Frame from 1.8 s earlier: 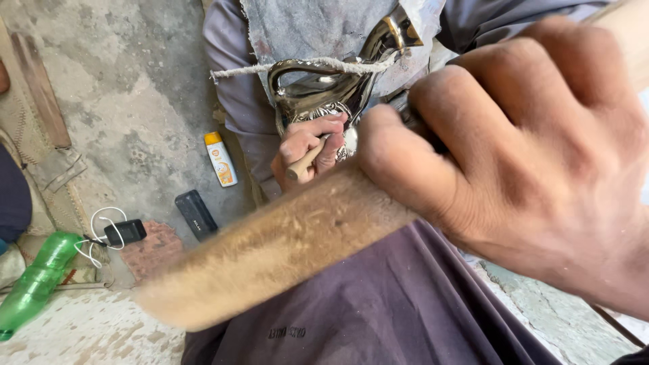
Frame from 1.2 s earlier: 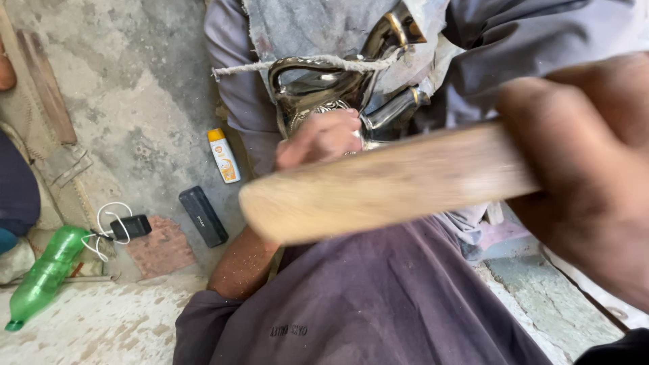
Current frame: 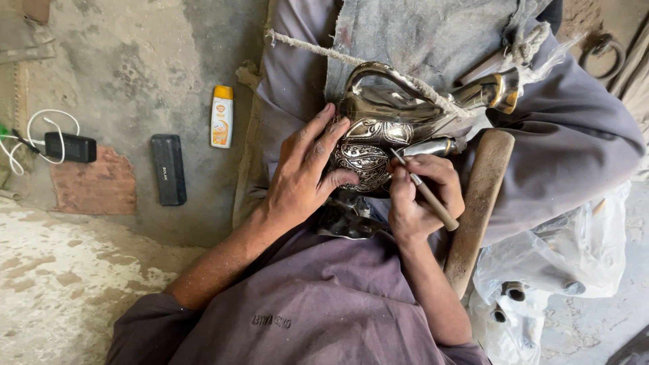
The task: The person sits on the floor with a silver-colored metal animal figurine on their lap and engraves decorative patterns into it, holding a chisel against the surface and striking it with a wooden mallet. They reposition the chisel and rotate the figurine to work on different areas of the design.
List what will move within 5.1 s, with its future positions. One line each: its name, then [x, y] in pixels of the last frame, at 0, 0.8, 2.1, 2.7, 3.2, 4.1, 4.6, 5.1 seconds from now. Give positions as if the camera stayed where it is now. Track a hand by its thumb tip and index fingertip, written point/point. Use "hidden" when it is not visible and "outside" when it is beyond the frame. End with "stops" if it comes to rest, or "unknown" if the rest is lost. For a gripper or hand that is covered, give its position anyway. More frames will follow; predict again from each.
wooden-handled engraving chisel: [426, 192] [412, 192] [415, 177] [426, 188] [414, 175] [423, 190] [415, 195] [438, 185]
silver metal animal figurine: [380, 137] [377, 139] [364, 136] [366, 139] [363, 139] [368, 141] [371, 147] [373, 143]
right hand: [404, 166]/[415, 162] [390, 162]/[403, 166] [368, 153]/[382, 156] [386, 164]/[397, 162] [362, 152]/[381, 153] [407, 163]/[423, 169] [398, 165]/[409, 171] [399, 163]/[410, 158]

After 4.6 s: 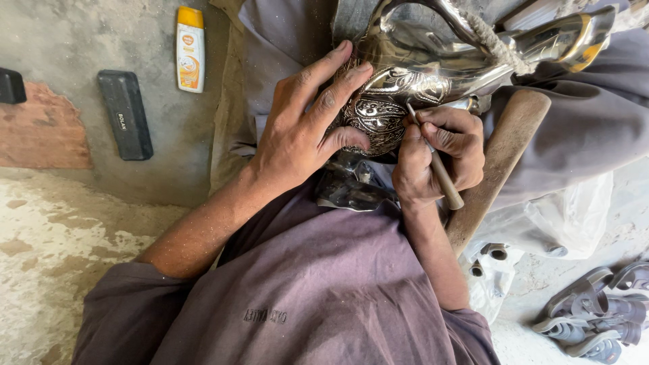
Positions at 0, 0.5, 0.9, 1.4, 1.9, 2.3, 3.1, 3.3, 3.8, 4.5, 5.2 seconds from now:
wooden mallet stick: [497, 167] [497, 167] [497, 167] [497, 167] [497, 167] [496, 208] outside outside outside outside [607, 72]
wooden-handled engraving chisel: [436, 160] [478, 153] [470, 143] [482, 159] [409, 178] [382, 26] [420, 41] [420, 47] [431, 36] [447, 21] hidden
silver metal animal figurine: [393, 99] [392, 94] [374, 91] [381, 91] [473, 135] stops
left hand: [371, 148]/[363, 71] [372, 146]/[362, 73] [373, 148]/[360, 77] [376, 153]/[361, 72] [443, 192]/[433, 173] [412, 71]/[401, 19] [446, 67]/[430, 25] [446, 65]/[419, 58] [438, 73]/[419, 53] [451, 64]/outside [411, 85]/[394, 56]
right hand: [420, 123]/[431, 132] [432, 124]/[443, 117] [404, 115]/[428, 110] [422, 112]/[435, 114] [461, 207]/[491, 191] [464, 209]/[513, 180] outside outside outside outside outside

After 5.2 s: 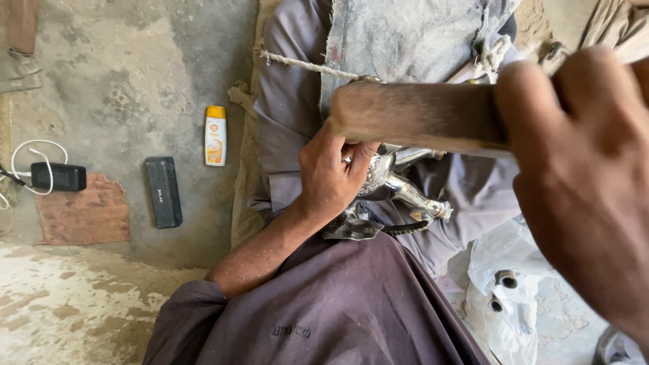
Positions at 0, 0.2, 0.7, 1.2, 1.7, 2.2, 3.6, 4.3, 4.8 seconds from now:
wooden mallet stick: [456, 117] [453, 111] [522, 127] [505, 203] [534, 182] [480, 99] [506, 176] [550, 137] [554, 146]
wooden-handled engraving chisel: hidden hidden hidden [450, 169] [384, 104] [388, 118] [424, 159] [413, 109] [436, 131]
left hand: [376, 140]/[362, 123] [374, 140]/[363, 132] [394, 152]/[394, 116] [424, 157]/[440, 151] [395, 129]/[388, 85] [398, 137]/[388, 106] [384, 149]/[424, 139] [406, 133]/[422, 93] [404, 113]/[450, 111]
right hand: [526, 119]/[530, 91] [509, 128]/[528, 103] [550, 148]/[563, 131] [482, 218]/[502, 208] [499, 215]/[539, 190] [522, 164]/[549, 126] [522, 206]/[533, 194] [531, 196]/[529, 199] [513, 183]/[532, 168]

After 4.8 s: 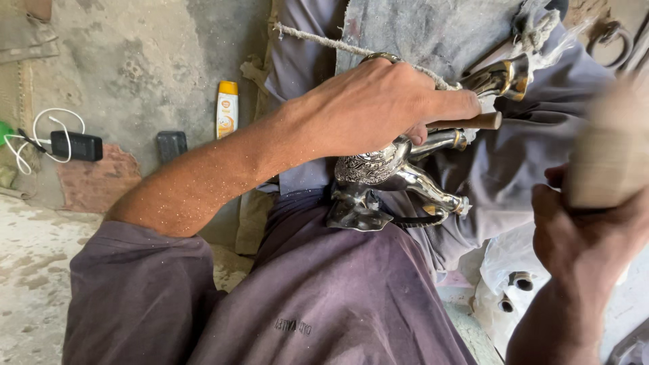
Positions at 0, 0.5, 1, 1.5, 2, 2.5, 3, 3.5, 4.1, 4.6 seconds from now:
wooden mallet stick: [608, 152] [540, 125] [425, 218] [566, 105] [567, 145] [470, 170] [499, 166] [539, 196] [566, 150] [549, 161]
wooden-handled engraving chisel: [461, 123] [415, 118] [354, 140] [431, 110] [457, 131] [415, 113] [372, 94] [329, 75] [387, 131] hidden
left hand: [426, 99]/[481, 100] [410, 125]/[433, 101] [380, 138]/[362, 126] [422, 129]/[434, 92] [422, 118]/[470, 109] [378, 137]/[380, 122] [394, 142]/[399, 128] [364, 95]/[339, 69] [403, 146]/[403, 120] [387, 142]/[399, 103]
right hand: [546, 186]/[571, 171] [579, 179]/[585, 172] [544, 199]/[556, 184] [547, 185]/[554, 163] [540, 188]/[544, 158] [538, 186]/[522, 142] [566, 197]/[581, 163] [500, 195]/[536, 190] [553, 196]/[618, 170] [585, 195]/[626, 132]

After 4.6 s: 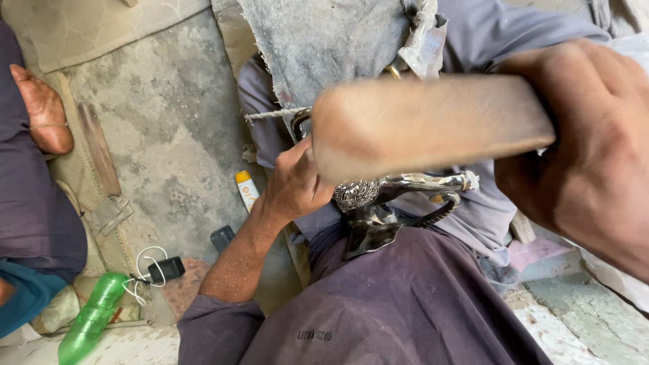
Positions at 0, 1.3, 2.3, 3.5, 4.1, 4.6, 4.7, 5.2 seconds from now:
wooden mallet stick: [456, 122] [513, 85] [447, 142] [410, 106] [339, 76] [304, 104] [263, 83] [330, 105]
wooden-handled engraving chisel: hidden [341, 165] hidden hidden [298, 146] [298, 137] [298, 135] hidden
left hand: [343, 168]/[320, 140] [352, 170]/[345, 148] [347, 175]/[343, 152] [348, 149]/[335, 118] [316, 146]/[299, 137] [321, 139]/[307, 129] [315, 141]/[295, 125] [318, 144]/[313, 133]
right hand: [514, 131]/[493, 68] [518, 138]/[487, 80] [517, 129]/[500, 90] [507, 113]/[448, 53] [414, 90]/[333, 39] [385, 90]/[296, 50] [364, 96]/[283, 45] [399, 91]/[359, 71]

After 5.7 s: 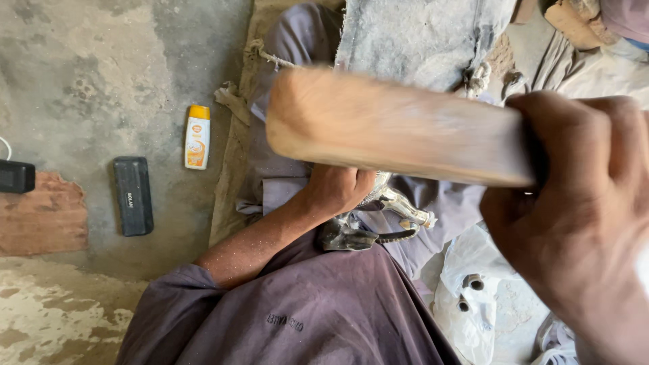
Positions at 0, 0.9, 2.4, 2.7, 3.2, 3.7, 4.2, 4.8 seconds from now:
wooden mallet stick: [431, 132] [477, 185] [481, 206] [527, 222] [520, 229] [512, 235] [513, 240] [516, 246]
wooden-handled engraving chisel: hidden [365, 121] [423, 180] [425, 180] [424, 178] [426, 179] [427, 180] [432, 177]
left hand: [379, 151]/[380, 142] [388, 157]/[359, 120] [386, 175]/[452, 171] [394, 174]/[453, 171] [393, 168]/[448, 171] [396, 171]/[450, 172] [398, 174]/[451, 176] [403, 180]/[449, 169]
right hand: [519, 155]/[523, 111] [531, 196]/[551, 146] [497, 218]/[513, 211] [497, 219]/[521, 207] [497, 219]/[515, 211] [485, 226]/[512, 214] [483, 226]/[511, 217] [480, 233]/[501, 225]

